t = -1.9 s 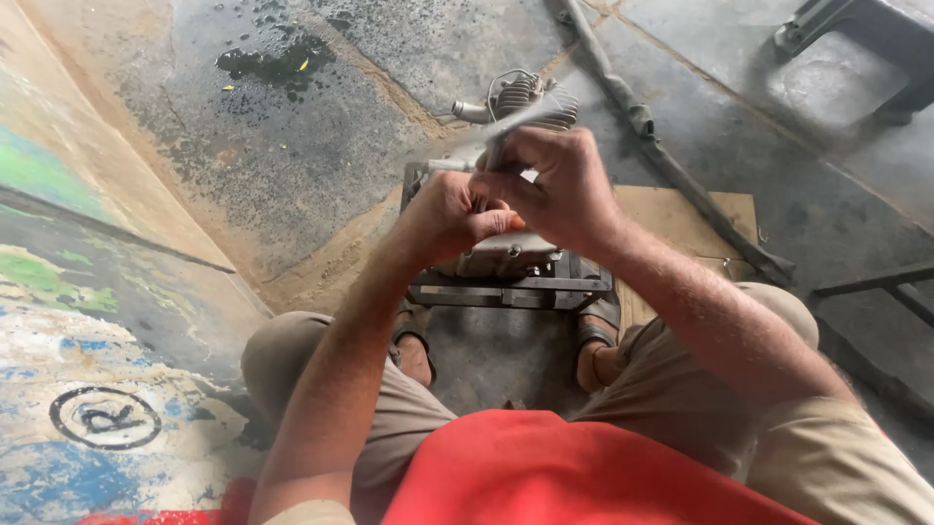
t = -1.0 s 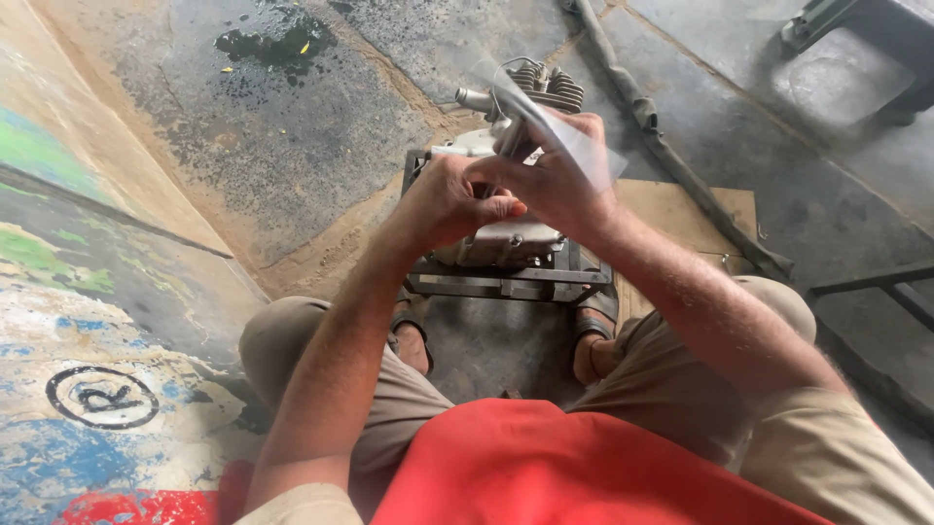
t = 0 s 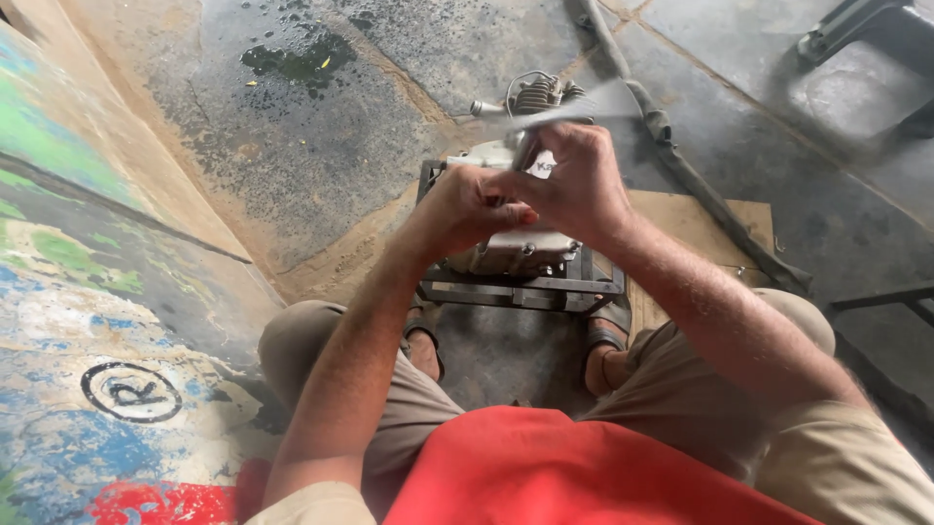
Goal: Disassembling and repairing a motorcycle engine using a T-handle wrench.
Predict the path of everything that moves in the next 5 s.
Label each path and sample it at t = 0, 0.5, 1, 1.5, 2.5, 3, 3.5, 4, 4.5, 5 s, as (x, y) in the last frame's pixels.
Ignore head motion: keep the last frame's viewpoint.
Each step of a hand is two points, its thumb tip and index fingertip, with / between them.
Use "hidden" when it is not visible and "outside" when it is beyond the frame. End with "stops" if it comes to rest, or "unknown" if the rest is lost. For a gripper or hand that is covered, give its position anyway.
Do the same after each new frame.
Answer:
metal T-handle wrench: (527, 139) (570, 129) (584, 127) (522, 162) (498, 173) (503, 182) (576, 132) (594, 140) (600, 145) (589, 142)
left hand: (533, 217)/(526, 205) (560, 206)/(540, 194) (559, 224)/(547, 206) (515, 231)/(505, 221) (515, 240)/(512, 226) (517, 259)/(514, 236) (554, 230)/(560, 218) (556, 231)/(555, 215) (556, 240)/(558, 223) (565, 242)/(555, 222)
right hand: (492, 182)/(506, 145) (556, 146)/(565, 130) (545, 172)/(562, 154) (516, 189)/(496, 180) (535, 215)/(487, 191) (517, 236)/(480, 198) (553, 163)/(539, 122) (560, 176)/(548, 138) (567, 186)/(550, 184) (540, 195)/(551, 129)

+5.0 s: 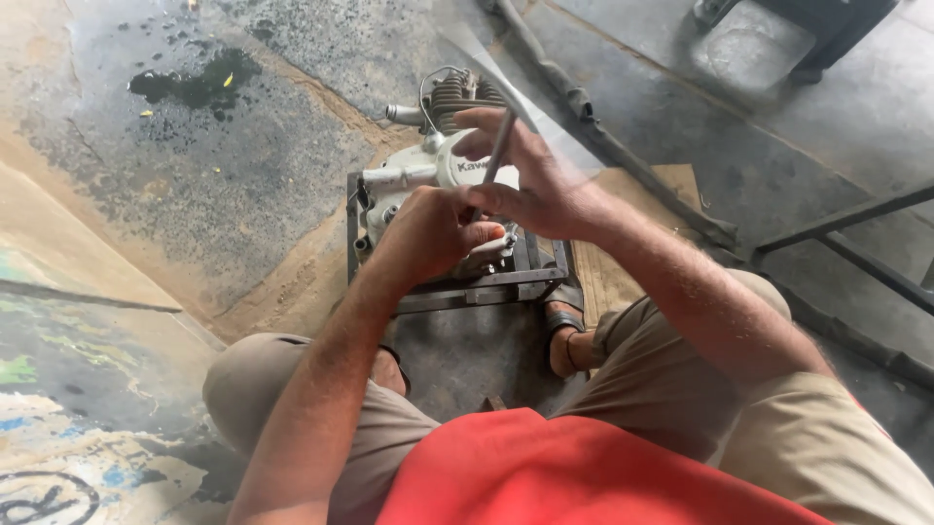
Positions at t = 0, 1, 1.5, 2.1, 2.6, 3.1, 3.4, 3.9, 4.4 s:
metal T-handle wrench: (506, 128) (453, 152) (456, 150) (445, 163) (479, 156) (482, 169) (468, 166) (506, 164) (487, 181)
left hand: (500, 235)/(488, 214) (476, 232)/(470, 220) (472, 225)/(465, 220) (471, 231)/(470, 220) (480, 229)/(476, 216) (491, 230)/(485, 221) (489, 225)/(482, 211) (493, 230)/(490, 218) (487, 235)/(493, 220)
right hand: (465, 192)/(463, 120) (453, 200)/(466, 189) (462, 199)/(450, 178) (461, 216)/(455, 193) (453, 229)/(447, 148) (457, 232)/(459, 166) (469, 214)/(451, 196) (462, 238)/(456, 144) (460, 213)/(490, 204)

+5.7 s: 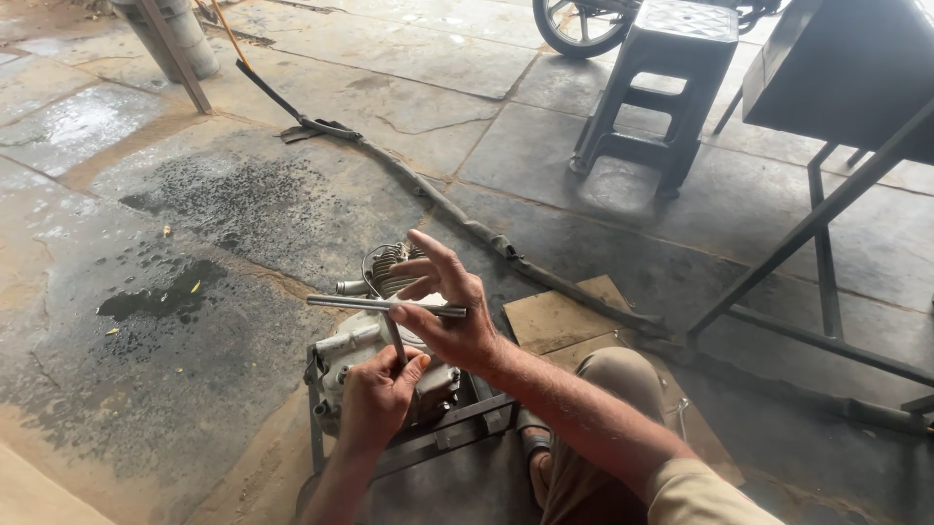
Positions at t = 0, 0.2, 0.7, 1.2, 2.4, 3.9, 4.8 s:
metal T-handle wrench: (390, 316) (388, 319) (392, 307) (406, 311) (471, 274) (455, 291) (438, 284)
left hand: (424, 358)/(420, 359) (423, 357)/(420, 357) (422, 358)/(417, 354) (426, 360)/(423, 350) (464, 349)/(459, 339) stops
right hand: (390, 310)/(412, 230) (386, 316)/(391, 248) (373, 310)/(369, 260) (388, 307)/(375, 275) (478, 267)/(455, 242) (432, 319)/(451, 300) (436, 328)/(429, 315)

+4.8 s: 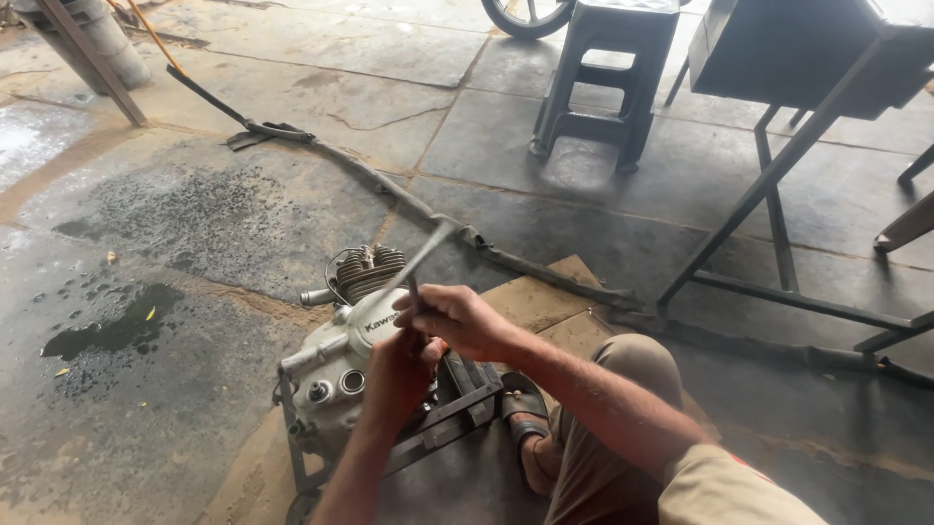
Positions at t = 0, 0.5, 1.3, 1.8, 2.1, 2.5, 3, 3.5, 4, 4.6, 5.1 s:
metal T-handle wrench: (412, 280) (418, 286) (428, 294) (447, 291) (447, 294) (450, 294) (443, 293) (431, 296) (441, 276) (415, 284) (390, 298)
left hand: (441, 342)/(432, 334) (433, 347)/(435, 332) (449, 347)/(438, 346) (454, 348)/(443, 345) (453, 348)/(449, 343) (457, 352)/(451, 352) (453, 351)/(452, 344) (450, 351)/(449, 346) (436, 343)/(433, 339) (418, 356)/(410, 345) (404, 371)/(401, 365)
right hand: (414, 325)/(405, 312) (414, 332)/(393, 295) (421, 329)/(417, 317) (426, 323)/(410, 309) (489, 325)/(416, 286) (480, 315)/(447, 312) (470, 321)/(424, 311) (444, 331)/(436, 319) (461, 287)/(404, 255) (437, 278)/(374, 271) (410, 308)/(367, 315)

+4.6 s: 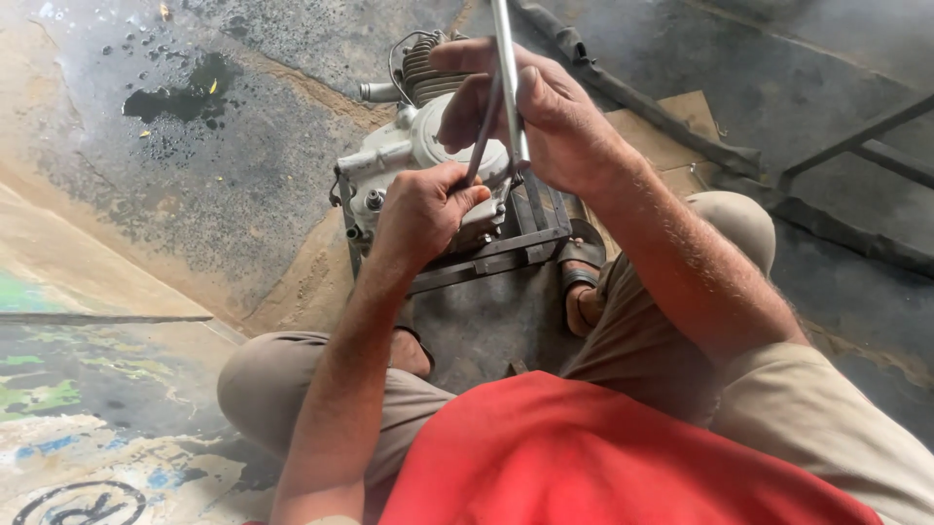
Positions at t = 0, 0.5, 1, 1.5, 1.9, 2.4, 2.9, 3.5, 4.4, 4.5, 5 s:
metal T-handle wrench: (499, 96) (464, 113) (445, 115) (441, 114) (433, 110) (452, 124) (393, 132) (367, 135) (345, 116) (337, 116) (345, 94)
left hand: (488, 192)/(481, 177) (470, 207)/(468, 199) (473, 208)/(465, 202) (442, 210)/(429, 209) (448, 214)/(438, 209) (449, 227)/(435, 215) (430, 227)/(417, 219) (413, 225)/(409, 212) (395, 209)/(389, 207) (391, 207)/(381, 203) (390, 207)/(378, 214)
right hand: (535, 87)/(446, 67) (489, 129)/(432, 131) (454, 129)/(426, 142) (460, 81)/(430, 118) (447, 77)/(414, 111) (462, 82)/(453, 156) (405, 140)/(380, 173) (377, 125)/(336, 135) (341, 90)/(296, 107) (334, 86)/(291, 112) (325, 40)/(292, 118)

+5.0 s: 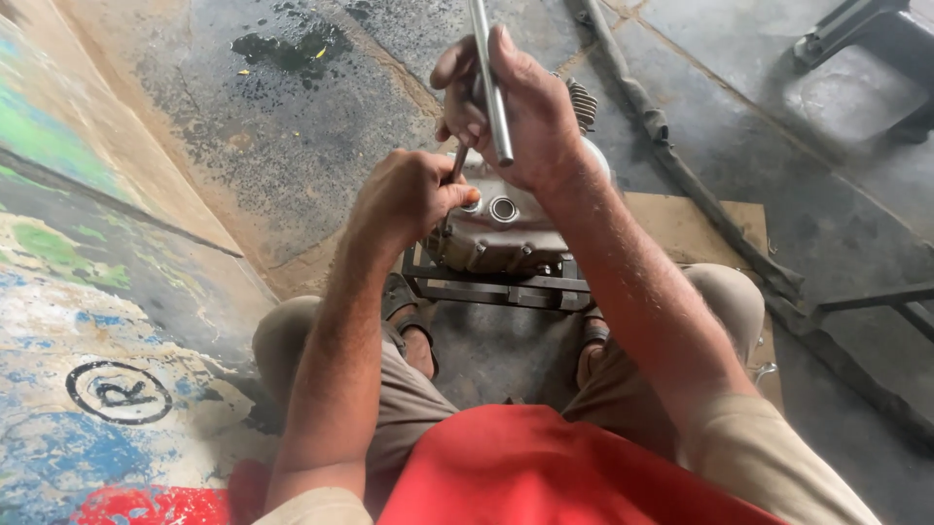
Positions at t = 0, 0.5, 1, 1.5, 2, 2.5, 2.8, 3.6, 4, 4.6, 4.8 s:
metal T-handle wrench: (486, 85) (485, 92) (479, 82) (465, 104) (467, 100) (473, 94) (486, 98) (481, 86) (489, 62) (474, 44) (471, 34)
left hand: (475, 197)/(459, 200) (478, 203)/(461, 203) (471, 200)/(458, 190) (468, 204)/(459, 197) (466, 204)/(460, 198) (465, 210)/(454, 202) (455, 200)/(452, 205) (466, 199)/(462, 187) (466, 137)/(462, 130) (463, 154)/(449, 149) (458, 149)/(447, 140)
right hand: (506, 34)/(445, 88) (502, 47)/(447, 109) (493, 50)/(455, 91) (478, 91)/(449, 121) (456, 116)/(454, 138) (420, 85)/(434, 129) (436, 75)/(444, 121) (471, 61)/(439, 71) (452, 66)/outside (461, 27)/outside (466, 8)/outside

